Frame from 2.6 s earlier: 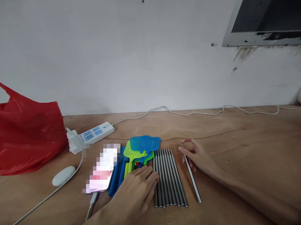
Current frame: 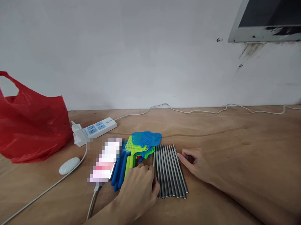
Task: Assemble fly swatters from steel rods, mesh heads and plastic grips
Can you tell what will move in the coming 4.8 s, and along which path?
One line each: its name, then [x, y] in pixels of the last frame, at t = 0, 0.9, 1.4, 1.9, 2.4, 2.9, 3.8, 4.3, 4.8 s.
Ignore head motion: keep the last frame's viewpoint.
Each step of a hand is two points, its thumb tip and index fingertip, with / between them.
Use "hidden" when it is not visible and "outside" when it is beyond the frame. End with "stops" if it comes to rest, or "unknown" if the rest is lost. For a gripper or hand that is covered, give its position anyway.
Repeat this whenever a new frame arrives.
steel rod: [155, 170] [170, 173] [179, 170] [180, 170] [181, 169] [181, 169] [181, 169] [183, 167] [184, 157]
lime green plastic grip: [131, 164] [131, 164] [131, 164] [131, 164] [131, 167] [131, 172] [133, 174] [148, 180] [154, 162]
left hand: [154, 178]/[151, 184] [159, 189]/[156, 196] [132, 166]/[124, 178] [132, 171]/[126, 175] [130, 173]/[124, 181] [130, 178]/[125, 187] [132, 188]/[130, 160] [147, 182]/[152, 179] [156, 167]/[159, 170]
right hand: [178, 154]/[189, 164] [178, 157]/[173, 161] [182, 146]/[182, 153] [183, 144]/[182, 152] [184, 143]/[182, 152] [184, 143]/[182, 152] [184, 143]/[183, 152] [188, 141]/[186, 148] [195, 138]/[191, 144]

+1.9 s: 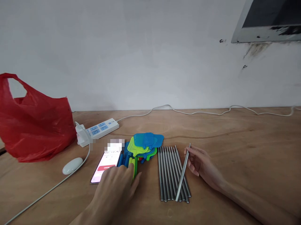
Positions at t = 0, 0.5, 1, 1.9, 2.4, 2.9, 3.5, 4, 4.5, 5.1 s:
steel rod: [183, 173] [185, 172] [184, 172] [184, 172] [186, 170] [187, 159] [186, 157] [187, 153] [181, 154] [172, 162]
lime green plastic grip: [133, 166] [133, 168] [134, 173] [135, 176] [150, 182] [156, 165] [157, 174] [156, 170] [153, 169] [154, 171]
left hand: [135, 172]/[128, 177] [132, 175]/[127, 182] [133, 180]/[127, 188] [134, 189]/[133, 161] [150, 184]/[155, 181] [159, 169]/[161, 173] [158, 175]/[166, 176] [157, 173]/[165, 166] [157, 171]/[163, 164] [158, 173]/[164, 170]
right hand: [186, 146]/[185, 155] [187, 145]/[185, 154] [188, 146]/[186, 154] [187, 145]/[186, 154] [192, 143]/[189, 151] [199, 140]/[194, 146] [202, 141]/[196, 146] [206, 141]/[200, 143] [199, 143]/[192, 147] [187, 153]/[179, 154]

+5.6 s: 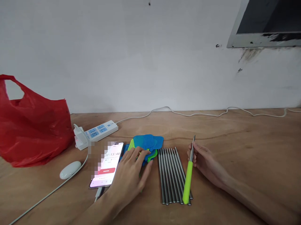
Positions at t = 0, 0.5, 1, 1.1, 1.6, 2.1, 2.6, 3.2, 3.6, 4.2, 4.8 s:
steel rod: [190, 161] [192, 164] [195, 164] [195, 164] [195, 164] [201, 164] [194, 170] [192, 178] [193, 178] [193, 180] [200, 171]
lime green plastic grip: [188, 183] [193, 188] [198, 189] [198, 190] [199, 191] [220, 193] [220, 194] [219, 196] [219, 196] [220, 198] [225, 198]
lime green mesh head: [136, 148] [140, 151] [156, 172] [161, 170] [155, 154] [152, 149] [146, 145] [150, 147] [150, 149] [153, 154] [165, 137]
left hand: [150, 161]/[151, 156] [139, 161]/[141, 160] [149, 176]/[155, 178] [149, 172]/[154, 174] [148, 157]/[148, 148] [149, 155]/[152, 150] [150, 157]/[150, 150] [149, 156]/[151, 152] [145, 152]/[146, 149] [148, 155]/[143, 142] [146, 153]/[142, 139]
right hand: [192, 143]/[188, 150] [190, 144]/[188, 153] [191, 143]/[190, 152] [191, 144]/[190, 152] [190, 144]/[190, 154] [190, 145]/[192, 157] [182, 159]/[176, 164] [180, 169]/[175, 167] [180, 171]/[176, 170] [179, 174]/[177, 172] [185, 154]/[184, 158]

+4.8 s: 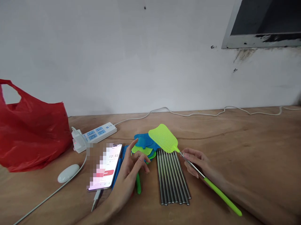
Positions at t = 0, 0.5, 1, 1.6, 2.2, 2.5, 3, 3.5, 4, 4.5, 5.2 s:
steel rod: [198, 171] [179, 163] [173, 170] [170, 172] [170, 172] [174, 169] [176, 167] [172, 169] [206, 165] [210, 168] hidden
lime green plastic grip: [222, 196] [166, 183] [158, 195] [160, 206] [158, 190] [156, 189] [149, 186] [155, 183] [228, 196] [235, 197] [231, 192]
lime green mesh head: [163, 138] [199, 131] [199, 138] [180, 135] [192, 140] [201, 140] [215, 142] [202, 149] [184, 130] [186, 140] [192, 138]
left hand: [144, 154]/[140, 140] [155, 170]/[158, 180] [166, 182]/[164, 185] [170, 183]/[163, 191] [171, 182]/[165, 188] [167, 184]/[159, 197] [158, 183]/[154, 197] [164, 179]/[160, 193] [157, 175]/[157, 183] [148, 166]/[147, 173] [145, 161]/[143, 168]
right hand: [182, 154]/[182, 158] [188, 149]/[185, 150] [186, 154]/[183, 152] [180, 155]/[178, 156] [179, 156]/[178, 163] [187, 153]/[186, 155] [198, 145]/[195, 151] [183, 154]/[178, 162] [191, 144]/[197, 157] [197, 152]/[201, 158] [195, 148]/[199, 153]

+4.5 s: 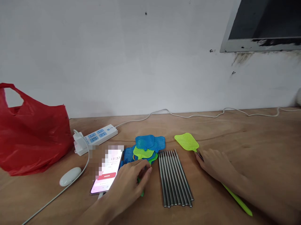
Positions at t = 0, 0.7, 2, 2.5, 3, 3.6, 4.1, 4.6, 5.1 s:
steel rod: [184, 175] [184, 175] [184, 175] [185, 177] [186, 177] [190, 176] [194, 161] [180, 157] [176, 154]
steel rod: [211, 170] hidden [211, 163] stops
lime green plastic grip: [236, 198] [232, 193] [229, 194] stops
lime green mesh head: [187, 142] [192, 140] stops
blue plastic grip: hidden hidden hidden hidden hidden [137, 170] [142, 163] [145, 170] [148, 171]
left hand: [151, 169]/[150, 176] [147, 164]/[145, 170] [146, 165]/[144, 153] [138, 161]/[132, 164] [135, 157]/[133, 162] [144, 165]/[144, 156] [146, 162]/[151, 163] [152, 170]/[158, 164] [157, 171]/[163, 165]
right hand: [198, 154]/[202, 159] [196, 150]/[200, 155] [179, 160]/[188, 169] [181, 163]/[187, 167] [182, 163]/[187, 168] [184, 163]/[190, 168] [186, 146]/[191, 153] [186, 148]/[182, 153] [184, 148]/[179, 151]

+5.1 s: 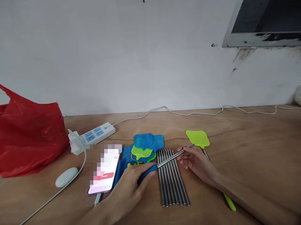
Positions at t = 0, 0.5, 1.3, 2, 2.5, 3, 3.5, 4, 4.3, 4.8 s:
steel rod: [175, 156] [171, 162] [189, 165] [192, 166] [193, 166] [193, 169] [184, 180] stops
blue plastic grip: [146, 174] [149, 175] [194, 191] [202, 193] [209, 192] [212, 194] [216, 196] [214, 196] stops
blue mesh head: [143, 140] [143, 140] [143, 140] [145, 153] [145, 160] [142, 165] [142, 157] [143, 156] [142, 156] [145, 156]
left hand: [155, 172]/[162, 165] [159, 173]/[165, 174] [151, 163]/[148, 145] [147, 163]/[148, 150] [149, 171]/[144, 147] [140, 154]/[141, 150] [137, 149]/[138, 145] [138, 149]/[138, 146] [138, 150]/[137, 146] [138, 152]/[140, 147]
right hand: [183, 147]/[178, 151] [177, 157]/[172, 160] [184, 145]/[184, 156] [183, 145]/[186, 159] [182, 146]/[185, 160] [180, 150]/[184, 165] [174, 173]/[167, 182] [173, 177]/[164, 180] [172, 179]/[164, 179] [172, 174]/[168, 181]

